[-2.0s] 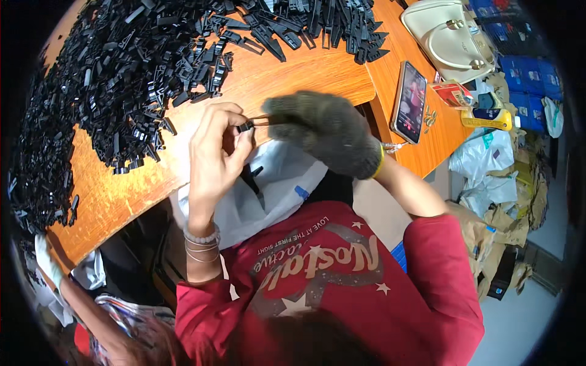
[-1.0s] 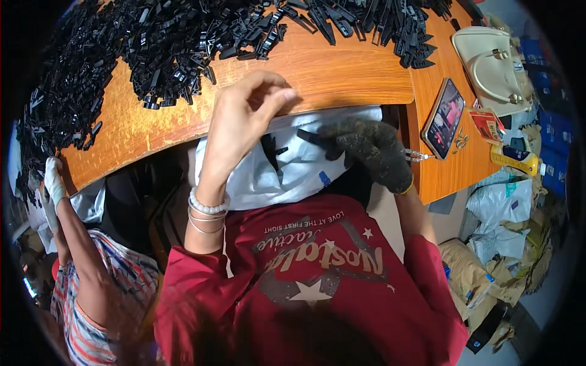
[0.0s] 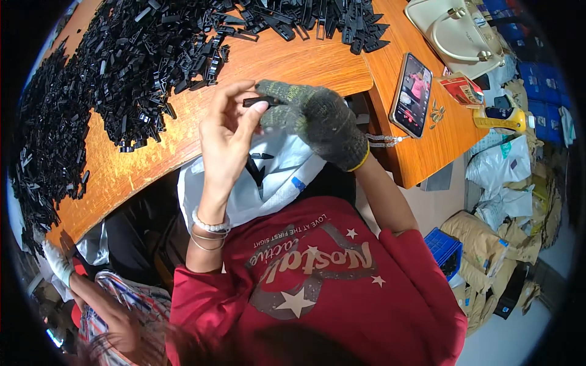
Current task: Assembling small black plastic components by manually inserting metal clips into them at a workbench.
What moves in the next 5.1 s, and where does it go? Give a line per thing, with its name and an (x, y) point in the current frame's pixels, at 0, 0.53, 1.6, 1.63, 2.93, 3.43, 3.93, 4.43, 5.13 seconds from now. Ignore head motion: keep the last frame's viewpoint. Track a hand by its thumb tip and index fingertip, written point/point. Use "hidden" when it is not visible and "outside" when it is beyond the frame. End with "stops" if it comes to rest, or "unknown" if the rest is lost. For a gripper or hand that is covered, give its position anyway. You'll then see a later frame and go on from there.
long black clip piece with metal spring: (260, 102) (284, 91) (281, 90) (281, 89) hidden hidden (293, 114) (301, 118) hidden
short black plastic clip lever: hidden hidden (234, 86) (235, 87) (269, 95) (268, 108) (267, 123) (296, 119) hidden
long black clip piece with metal spring: (238, 34) (238, 34) (238, 34) (238, 34) (238, 34) (238, 34) (238, 34) (238, 34) (285, 32)
left hand: (262, 104)/(259, 93) (217, 83)/(207, 78) (235, 92)/(228, 87) (236, 94)/(228, 87) (259, 110)/(259, 100) (259, 117)/(256, 102) (241, 117)/(259, 118) (278, 112)/(282, 111) (286, 44)/(278, 34)
right hand: (282, 123)/(265, 97) (299, 105)/(286, 98) (295, 104)/(284, 95) (295, 104)/(284, 94) (293, 112)/(275, 89) (280, 108)/(271, 97) (308, 112)/(300, 98) (306, 126)/(295, 108) (312, 103)/(295, 90)

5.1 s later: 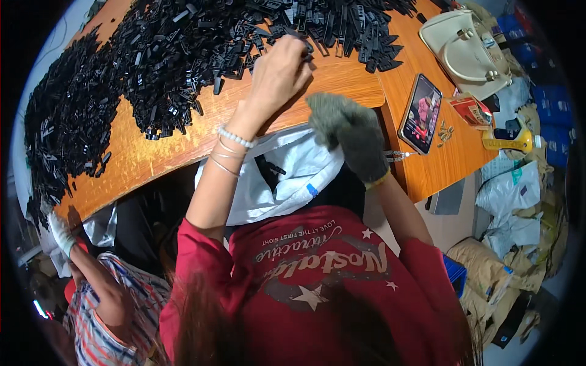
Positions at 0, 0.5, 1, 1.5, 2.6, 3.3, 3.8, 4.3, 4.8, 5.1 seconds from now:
long black clip piece with metal spring: (307, 49) (305, 75) (313, 85) (302, 102) hidden (307, 116) (327, 126) (318, 124) hidden hidden
short black plastic clip lever: (252, 74) (252, 74) (255, 64) (285, 104) (275, 110) (289, 123) (325, 126) (313, 124) hidden hidden
short black plastic clip lever: hidden (275, 59) (275, 59) (275, 59) (275, 59) (275, 59) (275, 59) (275, 59) (275, 59) (284, 78)
left hand: (307, 61)/(301, 51) (282, 110)/(282, 100) (262, 87)/(261, 79) (284, 106)/(279, 100) (282, 117)/(278, 107) (289, 126)/(286, 115) (312, 134)/(310, 136) (301, 120)/(304, 127) (280, 78)/(273, 76) (275, 81)/(272, 77)
right hand: (326, 114)/(312, 103) (310, 109)/(300, 87) (328, 101)/(319, 90) (321, 111)/(314, 96) (298, 116)/(302, 109) (331, 119)/(326, 101) (341, 130)/(330, 112) (336, 130)/(323, 107) (320, 152)/(309, 132) (330, 119)/(320, 114)

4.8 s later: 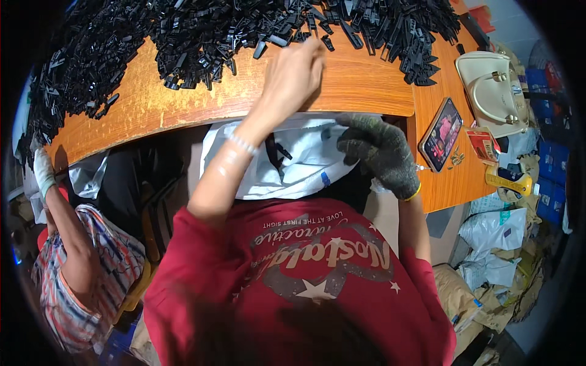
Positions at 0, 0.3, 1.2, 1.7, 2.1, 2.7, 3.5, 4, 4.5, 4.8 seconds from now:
long black clip piece with metal spring: (312, 27) (316, 32) (339, 68) (347, 82) (341, 87) (335, 85) (333, 82) (344, 104) hidden hidden
short black plastic clip lever: (328, 42) (330, 63) (322, 73) (317, 79) (322, 83) (324, 84) (319, 86) (340, 105) hidden hidden
long black clip piece with metal spring: (352, 35) (352, 35) (352, 35) (352, 35) (352, 35) (352, 35) (352, 35) (352, 35) (356, 38) (358, 75)
left hand: (325, 62)/(318, 58) (317, 62)/(316, 59) (334, 79)/(333, 76) (318, 87)/(308, 78) (316, 85)/(318, 78) (320, 88)/(319, 79) (322, 91)/(319, 83) (332, 100)/(335, 98) (348, 40)/(353, 32) (351, 77)/(350, 66)
right hand: (348, 143)/(341, 121) (366, 115)/(356, 107) (346, 85)/(348, 57) (361, 104)/(352, 91) (363, 106)/(351, 93) (356, 94)/(347, 78) (342, 101)/(343, 87) (355, 113)/(346, 98) (349, 141)/(342, 121) (375, 110)/(375, 89)

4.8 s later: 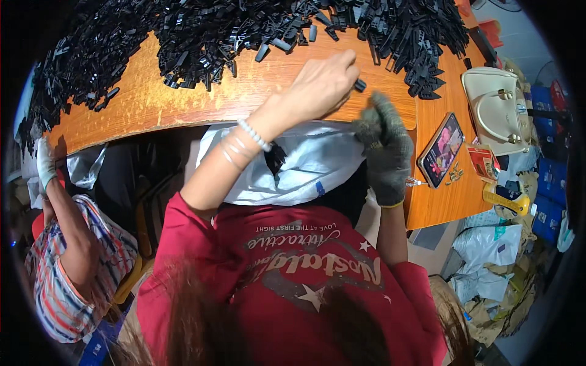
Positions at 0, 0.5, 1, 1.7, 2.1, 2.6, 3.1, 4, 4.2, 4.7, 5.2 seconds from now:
long black clip piece with metal spring: (358, 84) (341, 91) (357, 95) (343, 103) (345, 108) (346, 115) (347, 122) (318, 122) (323, 121) (308, 136) hidden
short black plastic clip lever: (312, 33) (317, 63) (321, 96) (328, 100) (332, 106) (335, 114) (339, 122) (308, 121) (315, 120) (295, 134) hidden
left hand: (351, 86)/(351, 75) (320, 31)/(305, 31) (321, 101)/(318, 94) (326, 104)/(328, 98) (316, 115)/(321, 103) (316, 108)/(318, 100) (313, 122)/(324, 117) (297, 113)/(310, 115) (301, 113)/(309, 116) (296, 109)/(288, 96) outside
right hand: (373, 121)/(374, 100) (341, 104)/(344, 86) (355, 114)/(348, 101) (347, 111)/(349, 96) (334, 117)/(332, 109) (333, 114)/(333, 100) (346, 132)/(341, 112) (334, 136)/(327, 112) (331, 137)/(330, 115) (318, 155)/(316, 132) (324, 145)/(311, 126)

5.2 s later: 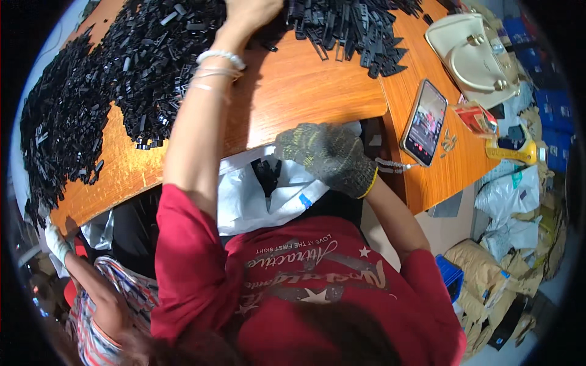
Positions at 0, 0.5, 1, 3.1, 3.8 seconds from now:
handful of black plastic clip pieces: (275, 20) (288, 39) (288, 60) stops
left hand: outside (299, 37)/(288, 19) (260, 28)/(262, 9) (269, 122)/(265, 114) (265, 126)/(263, 117)
right hand: (302, 155)/(284, 141) (311, 125)/(296, 107) (319, 124)/(305, 111) (314, 128)/(299, 115) (280, 138)/(273, 119)

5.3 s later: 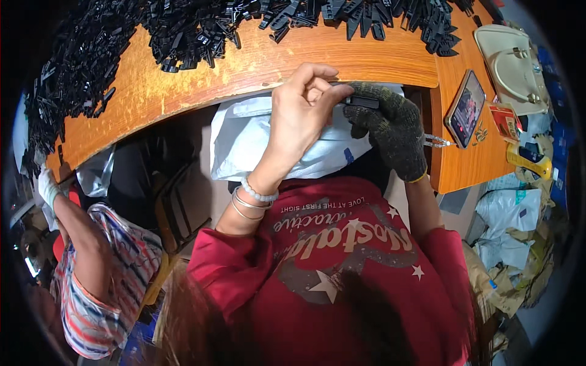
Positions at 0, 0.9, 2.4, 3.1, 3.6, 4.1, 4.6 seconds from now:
long black clip piece with metal spring: hidden (339, 53) (328, 70) hidden hidden (355, 72) (355, 84)
short black plastic clip lever: hidden hidden (313, 70) hidden hidden (317, 65) (344, 81)
left hand: (347, 90)/(337, 82) (326, 60)/(322, 49) (307, 77)/(313, 64) (298, 77)/(305, 65) (296, 75)/(300, 65) (295, 53)/(325, 59) (333, 72)/(337, 90)
right hand: (354, 115)/(347, 91) (366, 63)/(358, 42) (345, 83)/(336, 64) (314, 90)/(314, 77) (313, 85)/(315, 76) (369, 86)/(364, 64) (354, 92)/(348, 70)

